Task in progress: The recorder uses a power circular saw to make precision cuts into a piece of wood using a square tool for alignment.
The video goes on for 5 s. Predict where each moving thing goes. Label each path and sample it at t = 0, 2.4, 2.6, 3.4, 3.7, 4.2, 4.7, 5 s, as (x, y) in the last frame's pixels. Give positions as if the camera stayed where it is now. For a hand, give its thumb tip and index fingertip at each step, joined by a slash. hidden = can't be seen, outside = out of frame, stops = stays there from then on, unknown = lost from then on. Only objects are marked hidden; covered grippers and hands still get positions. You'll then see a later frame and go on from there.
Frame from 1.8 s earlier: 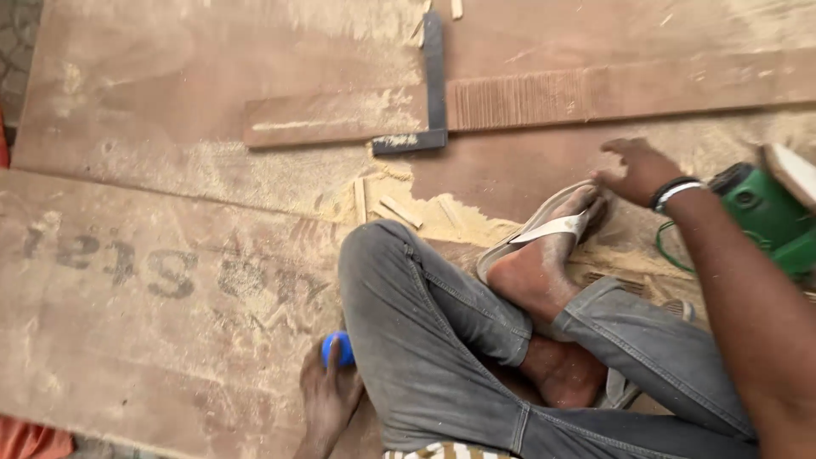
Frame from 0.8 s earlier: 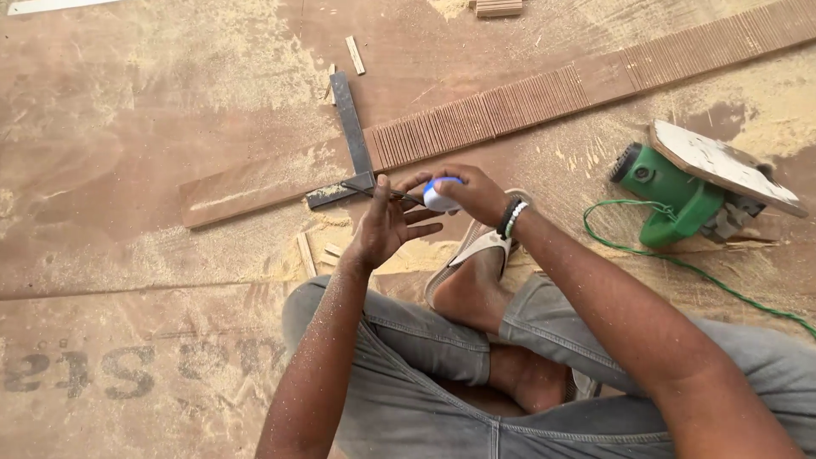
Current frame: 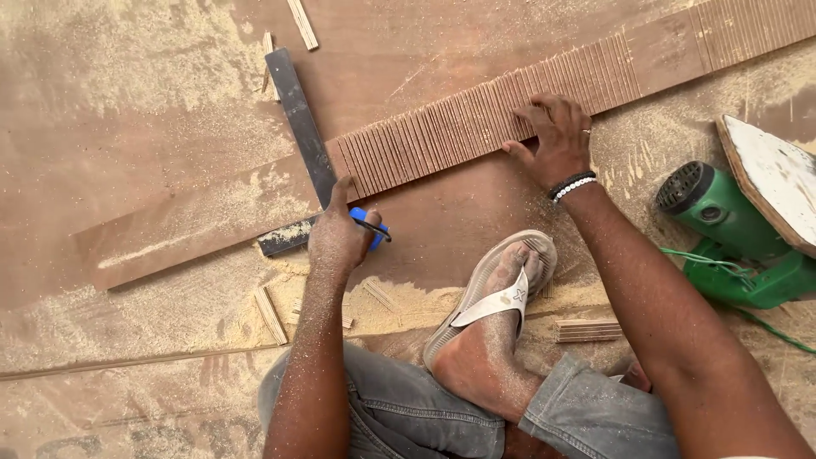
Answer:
blue and white tape measure: (366, 227) (356, 155) (335, 179) (327, 172) (350, 166) hidden hidden hidden
long grooved plywood strip: (491, 117) (662, 56) (662, 56) (662, 56) (662, 56) (662, 56) (662, 56) (508, 111)
left hand: (376, 215)/(346, 179) (372, 166)/(362, 151) (354, 179)/(343, 173) (343, 178)/(335, 169) (370, 167)/(359, 166) (202, 267)/(168, 282) (238, 281)/(197, 266) (266, 271)/(229, 238)
right hand: (506, 149)/(520, 109) (673, 50)/(664, 56) (709, 72)/(705, 75) (699, 67)/(697, 62) (710, 10)/(704, 16) (412, 193)/(408, 172) (530, 138)/(538, 108) (494, 154)/(495, 86)

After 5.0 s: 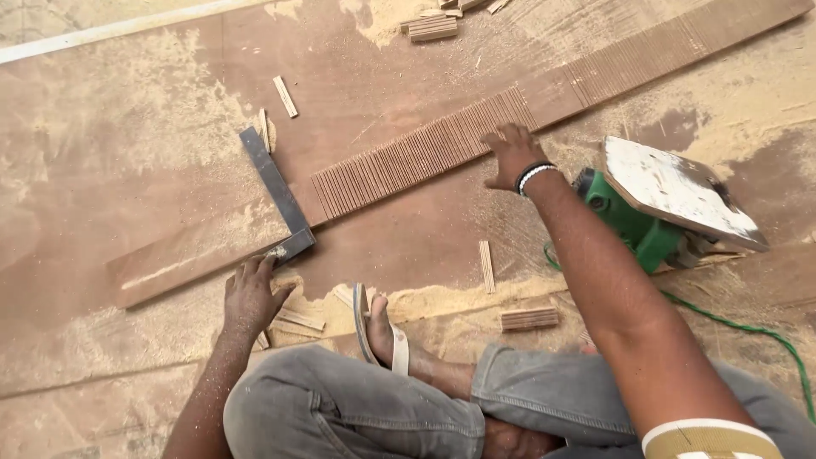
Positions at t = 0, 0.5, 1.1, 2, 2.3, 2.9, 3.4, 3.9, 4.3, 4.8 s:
black metal try square: (282, 198) (294, 170) (382, 140) (410, 146) stops
green circular saw: (663, 210) (663, 210) (663, 210) (704, 193) (678, 205) (605, 251) (565, 238) (566, 243) (560, 241) (588, 231)
long grooved plywood strip: (478, 130) (454, 147) (381, 188) stops
left hand: (293, 286)/(267, 256) (293, 283)/(271, 258) (392, 206)/(371, 181) (542, 252)/(519, 203) (628, 219)/(592, 188) (501, 209)/(493, 224) (477, 218)/(480, 231) (478, 217)/(481, 233) (475, 218)/(481, 234) (495, 219)/(501, 222)
right hand: (487, 188)/(485, 137) (519, 181)/(495, 124) (536, 220)/(529, 220) (665, 239)/(639, 224) (576, 209)/(567, 193) (694, 199)/(647, 167) (672, 153)/(630, 125) (671, 171)/(633, 153) (615, 174)/(632, 150) (673, 165)/(619, 145)

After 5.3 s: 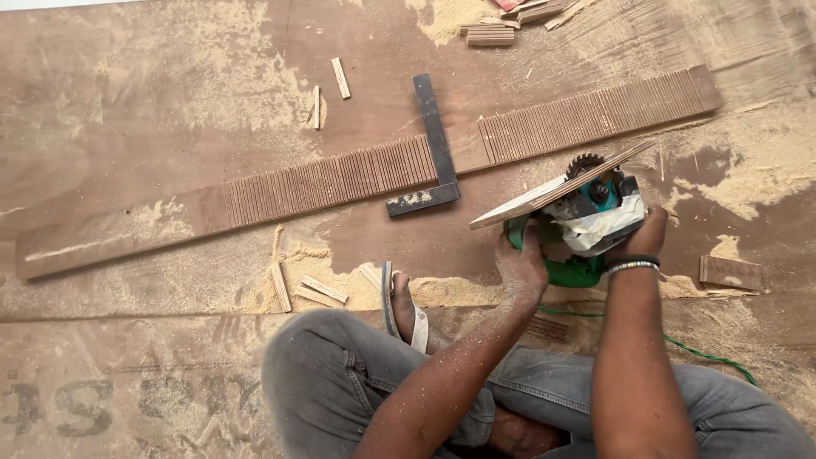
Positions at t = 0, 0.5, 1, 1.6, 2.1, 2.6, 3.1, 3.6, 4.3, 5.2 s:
black metal try square: (437, 145) (437, 145) (437, 145) (424, 170) (432, 169) (434, 168) (434, 170) (434, 169) (434, 169) (428, 166)
green circular saw: (580, 214) (572, 191) (507, 187) (485, 172) (492, 170) (483, 168) (483, 168) (480, 166) (480, 170) (470, 166)
left hand: (529, 221)/(528, 231) (541, 224)/(529, 215) (453, 255)/(435, 233) (422, 220)/(423, 157) (427, 212)/(421, 171) (437, 204)/(421, 171) (435, 206)/(421, 171) (435, 204)/(421, 168) (434, 208)/(421, 160) (427, 207)/(421, 153)
right hand: (655, 199)/(625, 188) (606, 232)/(606, 219) (514, 193)/(511, 176) (515, 145)/(506, 176) (524, 145)/(515, 175) (512, 147)/(508, 174) (509, 143)/(506, 172) (507, 142)/(504, 171) (508, 147)/(504, 175) (500, 145)/(496, 174)

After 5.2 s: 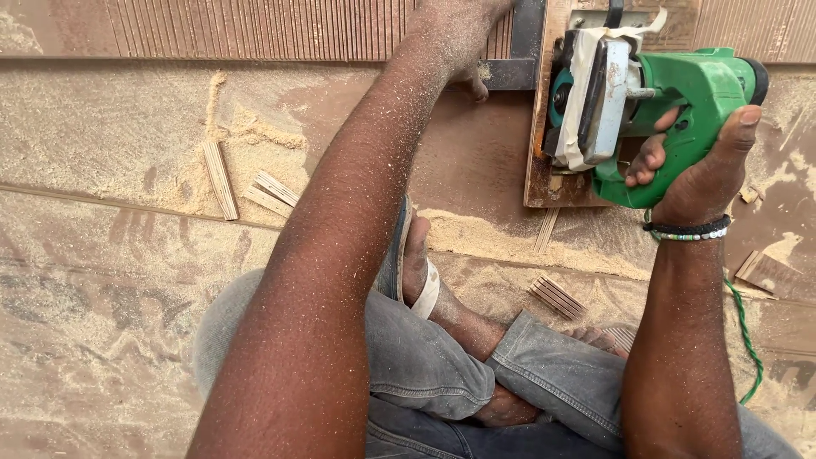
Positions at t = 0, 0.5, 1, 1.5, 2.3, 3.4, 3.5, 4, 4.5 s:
black metal try square: (525, 36) (526, 34) (530, 32) (531, 26) (540, 21) (649, 34) outside stops
green circular saw: (637, 108) (639, 104) (639, 112) (644, 99) (671, 49) outside outside outside outside
left hand: (479, 103)/outside (476, 108)/outside (478, 106)/outside (469, 109)/outside (470, 118)/outside (466, 99)/outside (460, 99)/outside (460, 113)/(452, 29) (490, 70)/outside
right hand: (761, 133)/(665, 144) (771, 123)/(670, 138) (767, 129)/(669, 144) (766, 112)/(666, 128) (771, 62)/(670, 84) outside outside (737, 246)/(752, 216) (698, 213)/(677, 174)

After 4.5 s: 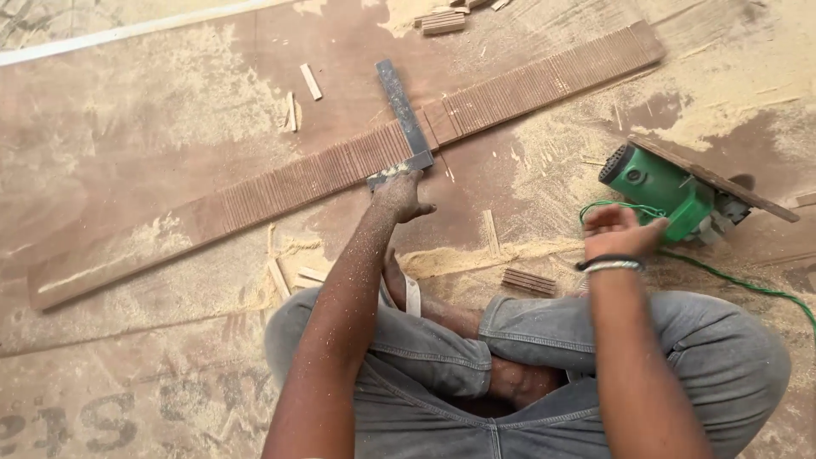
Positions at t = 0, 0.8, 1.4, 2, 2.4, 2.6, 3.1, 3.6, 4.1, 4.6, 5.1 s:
shorter flexible grooved plywood piece: (551, 80) (546, 111) (566, 143) (583, 173) (488, 178) (471, 175) (489, 185) (483, 187) (483, 192) (489, 190) (489, 181)
left hand: (436, 213)/(416, 174) (427, 191)/(431, 128) (440, 219)/(429, 147) (469, 178)/(452, 150) (348, 176)/(373, 161) (309, 175)/(343, 148) (256, 180)/(313, 159) (265, 167)/(327, 157) (275, 157)/(330, 166) (283, 161)/(338, 166) (309, 171)/(357, 149)
right hand: (661, 221)/(618, 205) (505, 198)/(498, 204) (490, 169)/(484, 177) (539, 186)/(494, 195) (557, 180)/(514, 163) (555, 158)/(519, 146) (589, 148)/(557, 118) (600, 138)/(561, 107) (599, 143)/(561, 113) (597, 148)/(557, 120) (598, 153)/(560, 140)

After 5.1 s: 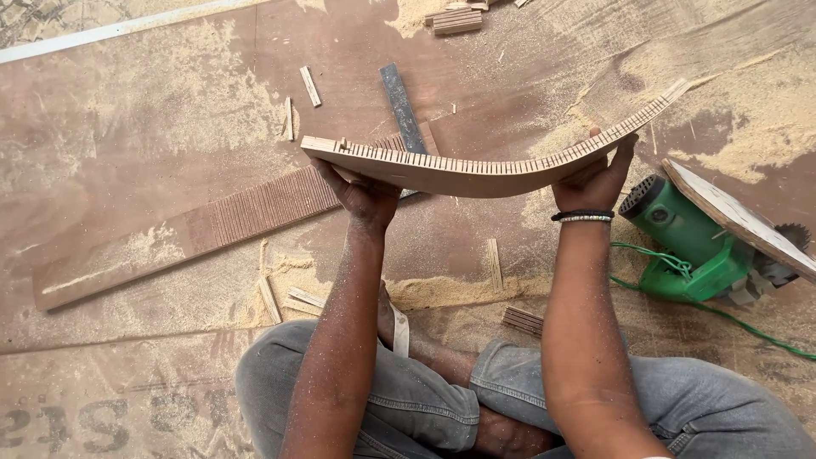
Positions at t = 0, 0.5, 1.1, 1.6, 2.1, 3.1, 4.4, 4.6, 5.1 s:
shorter flexible grooved plywood piece: (504, 175) (528, 189) (536, 185) (534, 182) (531, 175) (545, 163) stops
thin brown wood sliver: hidden hidden hidden (397, 179) (397, 179) (447, 189) (455, 215) (456, 217) (450, 221)
thin pale wood sliver: hidden (369, 150) (398, 145) (398, 145) (398, 145) (398, 145) (398, 145) (398, 145) (413, 143)
left hand: (314, 169)/(368, 144) (315, 192)/(373, 164) (337, 181)/(381, 156) (400, 208)/(403, 212) (420, 225)/(401, 233) (432, 187)/(430, 186) (445, 193)/(442, 191) (447, 191)/(438, 189) (428, 166)/(420, 165)
right hand: (641, 137)/(595, 124) (638, 149)/(607, 141) (654, 145)/(624, 116) (638, 141)/(621, 131) (611, 131)/(617, 142) (506, 177)/(512, 163) (459, 235)/(464, 225) (459, 238)/(465, 229) (470, 228)/(476, 220)

